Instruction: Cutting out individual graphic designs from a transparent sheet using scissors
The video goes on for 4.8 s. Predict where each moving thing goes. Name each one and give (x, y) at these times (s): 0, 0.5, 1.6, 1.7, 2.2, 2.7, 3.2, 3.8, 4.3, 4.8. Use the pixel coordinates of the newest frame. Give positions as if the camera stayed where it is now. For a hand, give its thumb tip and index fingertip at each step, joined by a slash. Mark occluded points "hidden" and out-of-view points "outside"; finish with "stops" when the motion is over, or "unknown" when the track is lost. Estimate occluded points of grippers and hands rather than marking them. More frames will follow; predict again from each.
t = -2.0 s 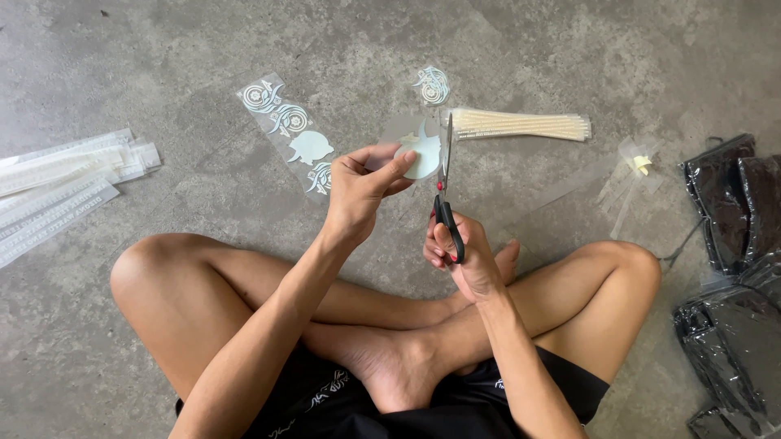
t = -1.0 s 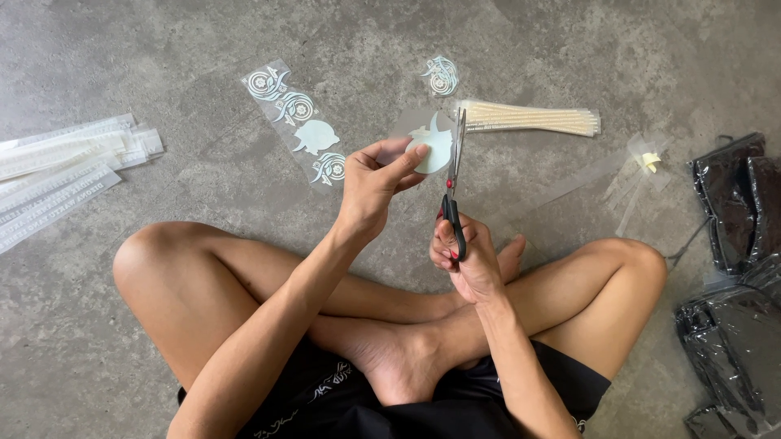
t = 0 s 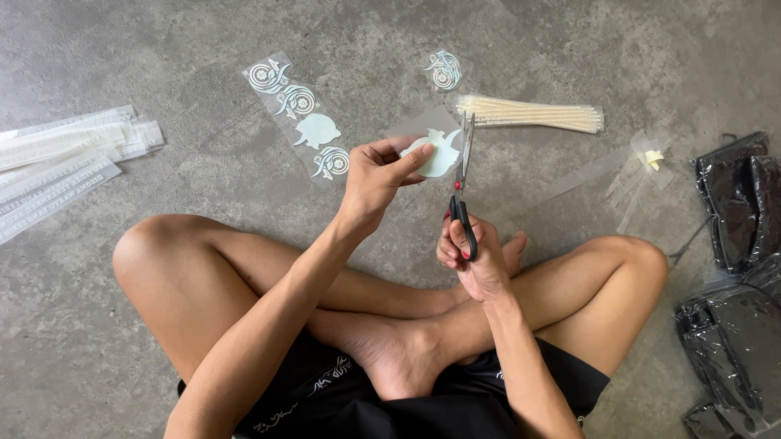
black and red scissors: (459, 194) (457, 196) (465, 201) (465, 204) (464, 202) (462, 205) (465, 215) (450, 212) stops
solid pale blue design cutout: (431, 149) (428, 147) (453, 160) (460, 164) (452, 158) (442, 153) (426, 144) (415, 140) (420, 145) (421, 145)
left hand: (433, 146)/(427, 140) (430, 143)/(425, 135) (450, 163)/(442, 156) (462, 174)/(455, 170) (447, 162)/(442, 164) (440, 156)/(437, 160) (422, 142)/(418, 149) (424, 146)/(418, 144) (430, 152)/(425, 151) (431, 152)/(425, 146)
right hand: (451, 216)/(444, 234) (447, 221)/(444, 237) (450, 221)/(452, 240) (451, 219)/(451, 237) (451, 222)/(451, 241) (446, 226)/(448, 245) (463, 240)/(455, 253) (445, 241)/(446, 254) (436, 235)/(444, 252) (435, 236)/(449, 255)

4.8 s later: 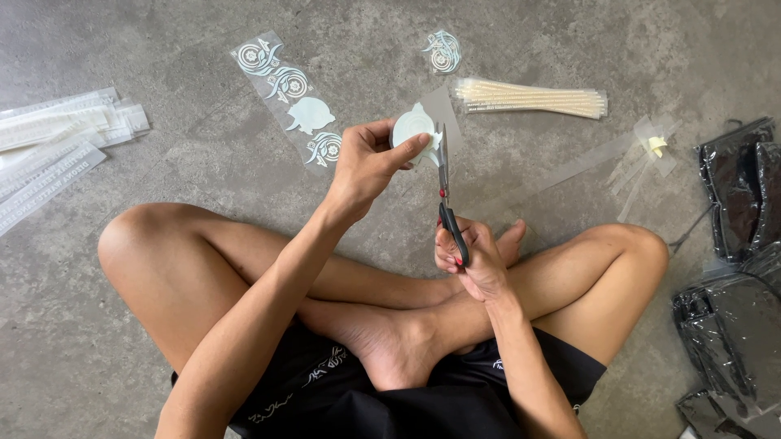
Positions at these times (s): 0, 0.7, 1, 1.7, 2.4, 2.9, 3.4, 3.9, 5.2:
solid pale blue design cutout: (417, 130) (422, 138) (421, 136) (427, 142) (423, 131) (423, 131) (421, 133) (426, 140) (435, 157)
left hand: (428, 138)/(422, 131) (435, 144)/(427, 135) (436, 141)/(428, 130) (439, 148)/(428, 137) (425, 135)/(414, 124) (428, 137)/(411, 118) (428, 144)/(414, 114) (437, 149)/(426, 134) (449, 169)/(441, 149)
right hand: (432, 225)/(446, 244) (439, 223)/(443, 241) (437, 224)/(442, 241) (441, 212)/(437, 231) (437, 229)/(439, 245) (435, 233)/(438, 248) (430, 235)/(438, 250) (438, 228)/(440, 244) (441, 221)/(441, 239)

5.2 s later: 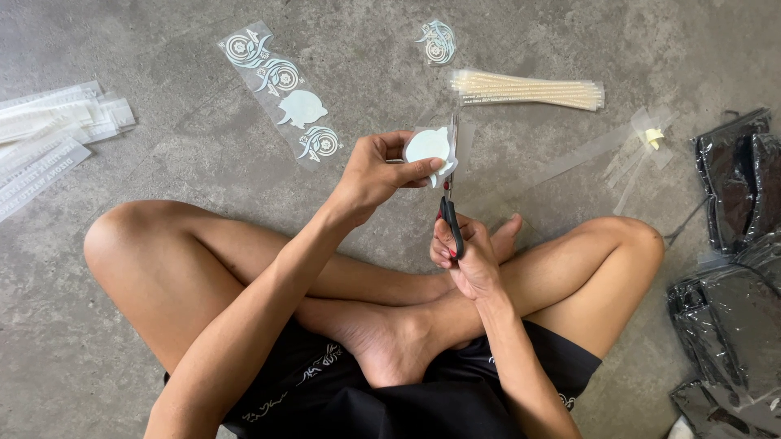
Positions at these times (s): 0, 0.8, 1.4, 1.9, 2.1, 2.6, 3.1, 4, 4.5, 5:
black and red scissors: (447, 194) (447, 197) (452, 197) (448, 183) (447, 179) (451, 181) (448, 186) (490, 100) (489, 13) (374, 87)
solid pale blue design cutout: (430, 151) (420, 140) (404, 117) (414, 138) (418, 141) (419, 146) (417, 147) (427, 125) (434, 41) (434, 41)
left hand: (444, 164)/(435, 143) (429, 150)/(420, 133) (407, 119)/(403, 123) (423, 142)/(415, 141) (427, 145)/(420, 145) (424, 153)/(421, 153) (422, 155)/(420, 154) (412, 141)/(404, 126) unknown
right hand: (436, 217)/(437, 235) (432, 221)/(439, 239) (437, 223)/(438, 239) (440, 211)/(436, 224) (441, 206)/(437, 221) (441, 206)/(439, 224) (438, 214)/(447, 234) (444, 134)/(460, 136) (459, 45)/(470, 55) (323, 121)/(360, 115)

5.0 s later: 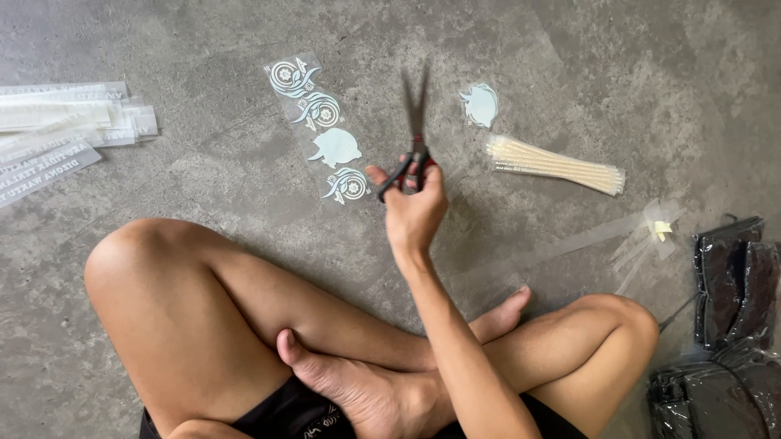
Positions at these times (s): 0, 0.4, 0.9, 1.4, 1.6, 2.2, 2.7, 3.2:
black and red scissors: (417, 144) (365, 166) (481, 163) (474, 254) (415, 281) (449, 231) (443, 241) (449, 242)
transparent strip of printed designs: (322, 129) (322, 129) (403, 122) (377, 149) (374, 148) (395, 167) (381, 164) (389, 169)
left hand: outside (282, 88)/(283, 80) (425, 161)/(379, 142) (389, 148)/(398, 137) (375, 146)/(376, 122) (413, 172)/(398, 131) (403, 170)/(383, 125) (410, 179)/(391, 139)
right hand: (359, 168)/(397, 167) (352, 178)/(379, 186) (424, 182)/(451, 185) (452, 275)/(443, 286) (404, 304)/(393, 313) (433, 249)/(413, 268) (425, 259)/(421, 277) (433, 257)/(434, 289)

